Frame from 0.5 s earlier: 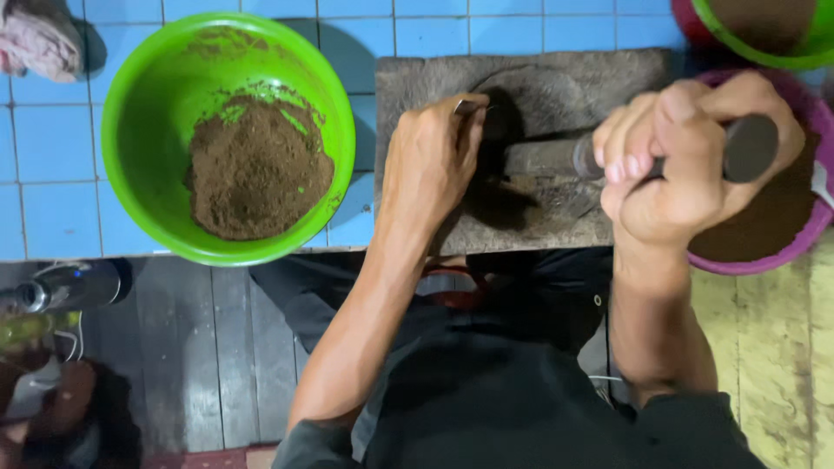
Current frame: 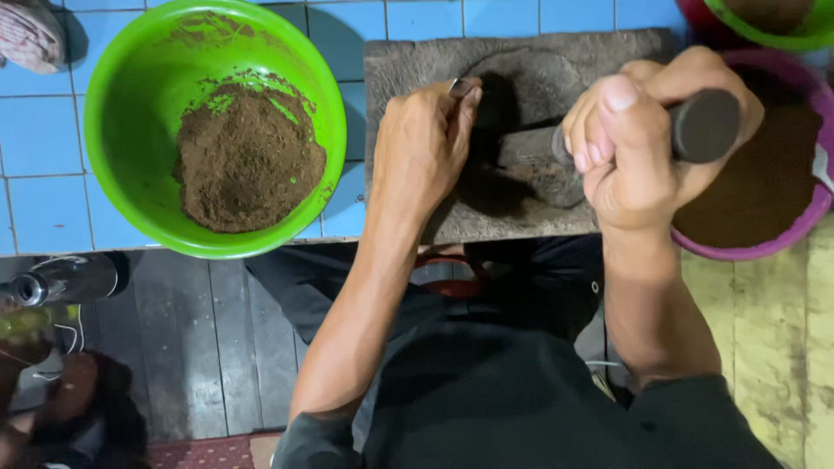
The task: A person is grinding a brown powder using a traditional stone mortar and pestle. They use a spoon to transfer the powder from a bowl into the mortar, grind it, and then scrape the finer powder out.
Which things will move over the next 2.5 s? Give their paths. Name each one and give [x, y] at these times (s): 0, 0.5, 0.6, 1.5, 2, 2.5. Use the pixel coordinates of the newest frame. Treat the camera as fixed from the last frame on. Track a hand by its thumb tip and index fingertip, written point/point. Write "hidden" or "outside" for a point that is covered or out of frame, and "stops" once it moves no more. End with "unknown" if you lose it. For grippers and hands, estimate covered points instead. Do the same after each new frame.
long dark pestle: [573, 143] [594, 129] [568, 126] [597, 155] [688, 225] [688, 229]
metal spoon: [460, 87] [455, 85] [453, 82] [456, 87] [537, 135] [535, 130]
left hand: [473, 91]/[470, 105] [472, 91]/[476, 92] [471, 90]/[467, 105] [467, 94]/[477, 91] [498, 128]/[510, 136] [518, 131]/[511, 154]
right hand: [615, 85]/[629, 123] [641, 82]/[673, 105] [619, 56]/[641, 82] [699, 116]/[676, 160] outside/[806, 323] [807, 314]/[799, 332]

